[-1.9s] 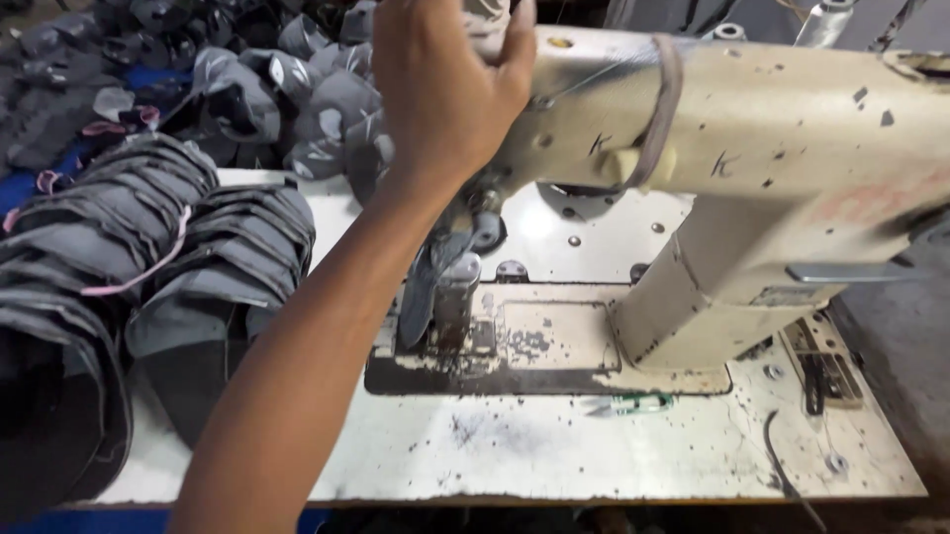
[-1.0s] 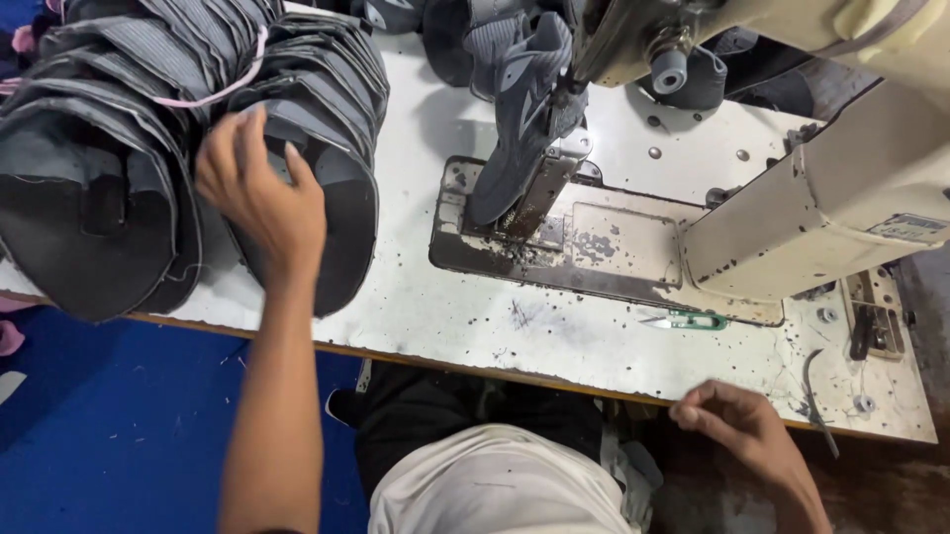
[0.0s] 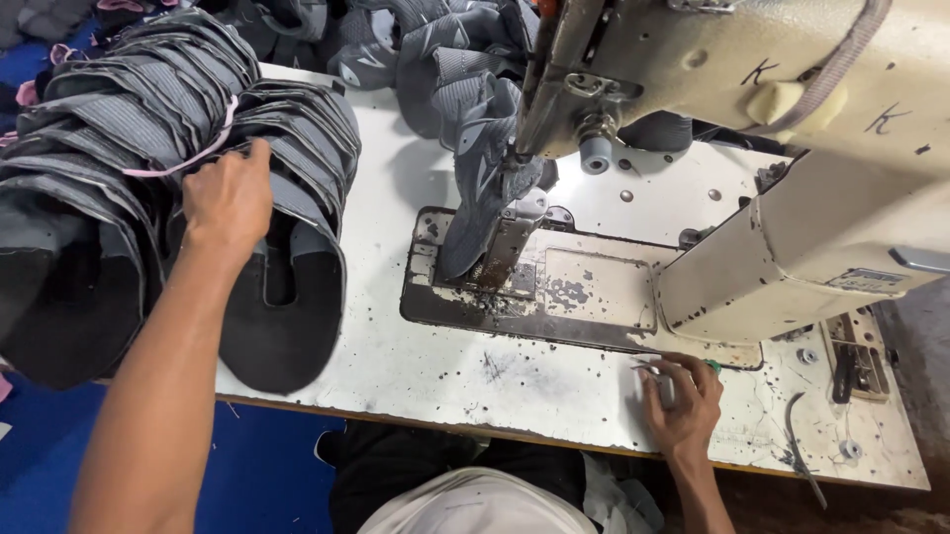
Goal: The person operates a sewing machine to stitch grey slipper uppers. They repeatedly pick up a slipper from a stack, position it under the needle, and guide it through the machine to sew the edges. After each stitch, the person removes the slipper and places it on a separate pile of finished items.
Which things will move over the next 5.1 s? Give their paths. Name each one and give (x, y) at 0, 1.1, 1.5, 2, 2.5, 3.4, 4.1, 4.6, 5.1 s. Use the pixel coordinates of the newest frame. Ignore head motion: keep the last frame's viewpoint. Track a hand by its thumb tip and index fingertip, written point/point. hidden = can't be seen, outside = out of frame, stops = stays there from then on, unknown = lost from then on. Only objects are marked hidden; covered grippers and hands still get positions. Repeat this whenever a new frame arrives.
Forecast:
grey slipper upper: (264, 160) (413, 329) (444, 313) (500, 274) (500, 258) (504, 269) (481, 258) (486, 271) (483, 275)
left hand: (251, 179)/(251, 157) (426, 412)/(343, 364) (473, 401)/(452, 347) (552, 333)/(521, 270) (550, 327)/(526, 269) (503, 272)/(498, 223) (495, 218)/(494, 184) (480, 295)/(468, 230) (477, 298)/(467, 240)
right hand: (643, 378)/(653, 364) (437, 383)/(428, 353) (492, 337)/(472, 326) (540, 261)/(536, 256) (539, 261)/(541, 254) (534, 250)/(538, 230) (492, 300)/(484, 297) (507, 288)/(491, 284) (490, 349)/(494, 357)

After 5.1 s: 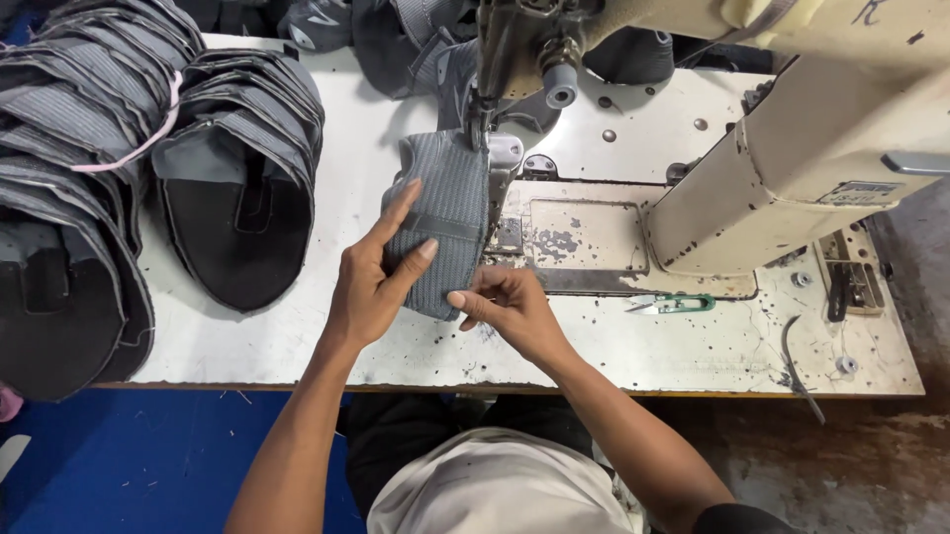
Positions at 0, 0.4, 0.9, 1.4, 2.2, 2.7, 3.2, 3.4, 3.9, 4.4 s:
grey slipper upper: (439, 223) (439, 222) (439, 223) (433, 225) (434, 222) (430, 201) (434, 169) (433, 166) (436, 199) (439, 184)
left hand: (432, 245)/(417, 186) (430, 249)/(415, 191) (427, 246)/(412, 188) (424, 235)/(408, 176) (421, 247)/(404, 189) (424, 204)/(392, 159) (439, 174)/(383, 121) (430, 220)/(392, 167) (432, 176)/(417, 171) (434, 119)/(413, 116)
right hand: (455, 298)/(461, 307) (506, 299)/(505, 308) (474, 283)/(465, 261) (459, 270)/(453, 266) (456, 280)/(465, 299) (457, 233)/(461, 252) (459, 236)/(464, 243) (465, 216)/(469, 226) (585, 172)/(594, 162) (863, 201)/(880, 182)

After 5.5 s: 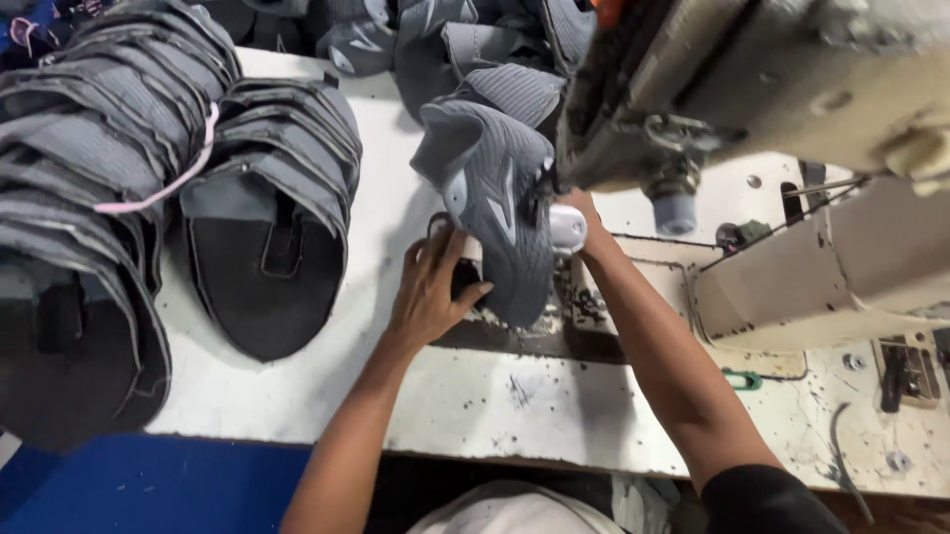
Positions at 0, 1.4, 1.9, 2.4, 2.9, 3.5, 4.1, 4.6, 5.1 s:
grey slipper upper: (497, 193) (478, 203) (499, 202) (481, 200) stops
grey slipper upper: hidden hidden hidden hidden hidden (253, 164) (407, 381) (425, 299) (464, 301)
grey slipper upper: (512, 92) (455, 67) stops
left hand: (489, 288)/(466, 229) (493, 255)/(453, 196) (489, 206)/(472, 188) (317, 139)/(266, 72) (324, 162)/(265, 106) (232, 184)/(226, 165) (404, 460)/(380, 471) (417, 411)/(370, 360) outside
right hand: (546, 219)/(540, 210) (594, 386)/(592, 372) (577, 408)/(575, 393) (565, 417)/(555, 403) (561, 415)/(552, 400) (555, 424)/(545, 415) (457, 388)/(438, 347) (441, 385)/(443, 375) (476, 397)/(473, 372)

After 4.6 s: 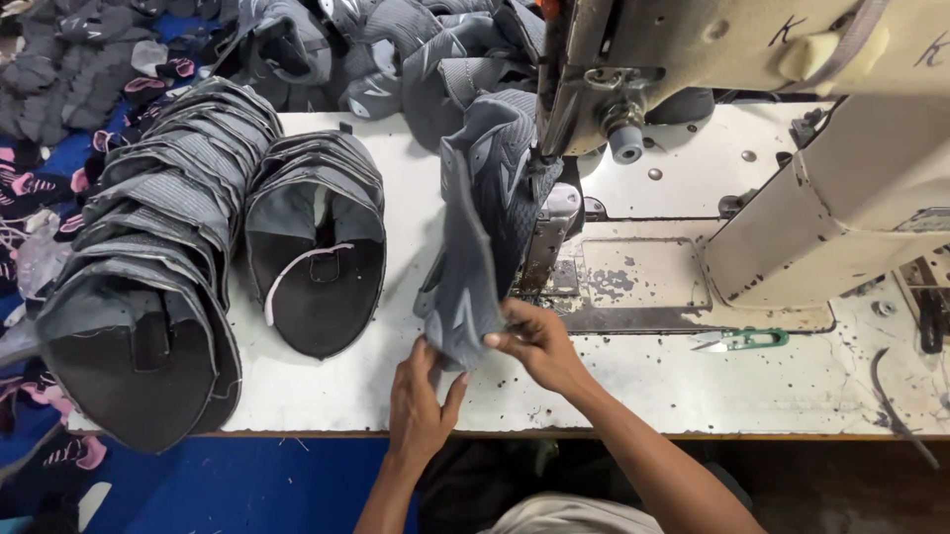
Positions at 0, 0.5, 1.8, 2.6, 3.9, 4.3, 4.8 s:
grey slipper upper: (463, 274) (497, 273) (495, 298) (480, 274) (474, 268) (495, 267) (517, 292)
left hand: (466, 379)/(421, 335) (176, 19)/(206, 18) (428, 335)/(420, 319) (436, 342)/(418, 307) (442, 333)/(413, 303) (421, 306)/(378, 287) (436, 265)/(305, 259)
right hand: (486, 345)/(487, 336) (518, 359)/(513, 337) (553, 362)/(537, 342) (516, 333)/(514, 324) (521, 326)/(513, 313) (539, 336)/(535, 323) (552, 365)/(546, 349)

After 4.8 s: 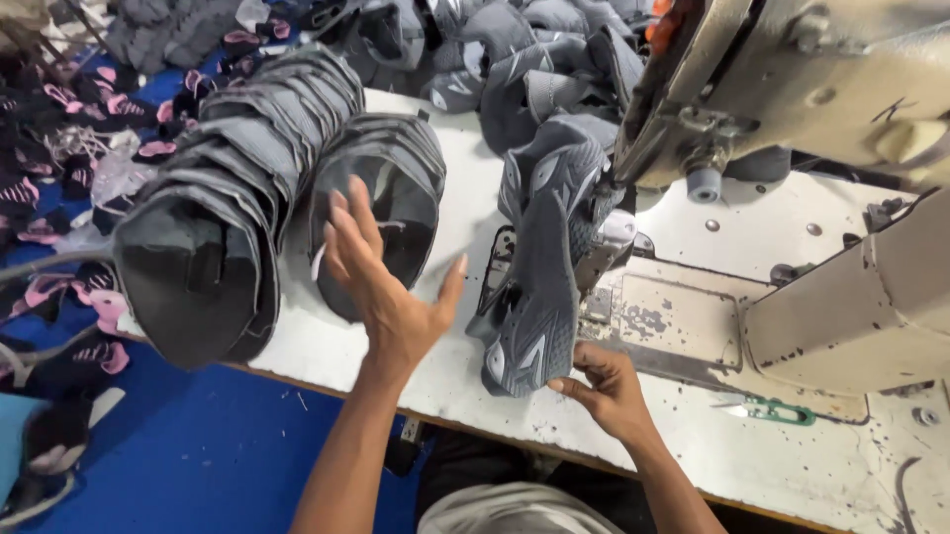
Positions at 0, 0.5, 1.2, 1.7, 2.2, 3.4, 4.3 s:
grey slipper upper: (534, 304) (539, 278) (548, 286) (506, 286) (508, 280) (543, 279) (520, 250)
left hand: (461, 254)/(334, 212) (468, 336)/(443, 301) (337, 261)/(417, 220) (521, 391)/(456, 321) (550, 372)/(548, 326) (564, 279)/(562, 236) (546, 176)/(561, 163)
right hand: (551, 387)/(549, 369) (554, 372)/(552, 352) (562, 373)/(557, 346) (528, 356)/(524, 336) (565, 332)/(556, 324) (591, 260)/(596, 239) (551, 305)/(564, 320)

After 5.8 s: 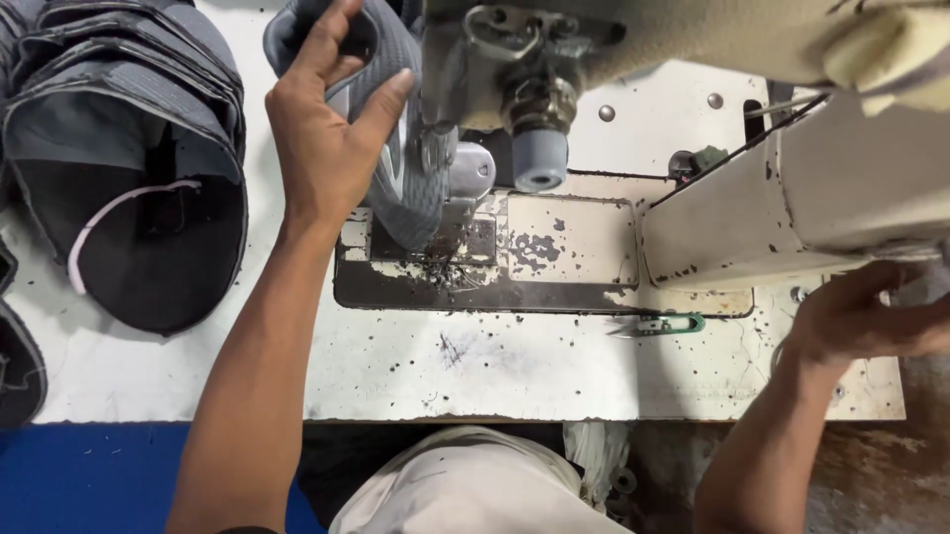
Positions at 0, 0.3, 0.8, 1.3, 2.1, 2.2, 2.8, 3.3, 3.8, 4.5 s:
grey slipper upper: (409, 20) (409, 20) (409, 20) outside outside outside outside outside outside outside
grey slipper upper: (378, 111) (382, 108) (364, 91) (406, 102) stops
left hand: (407, 85)/outside (414, 82)/(369, 7) (328, 135)/(267, 93) (373, 135)/(323, 80) (368, 120)/(326, 71) (374, 117)/(334, 68) (374, 120)/(331, 71) (379, 125)/(333, 74) (385, 126)/(333, 75) (334, 27)/outside

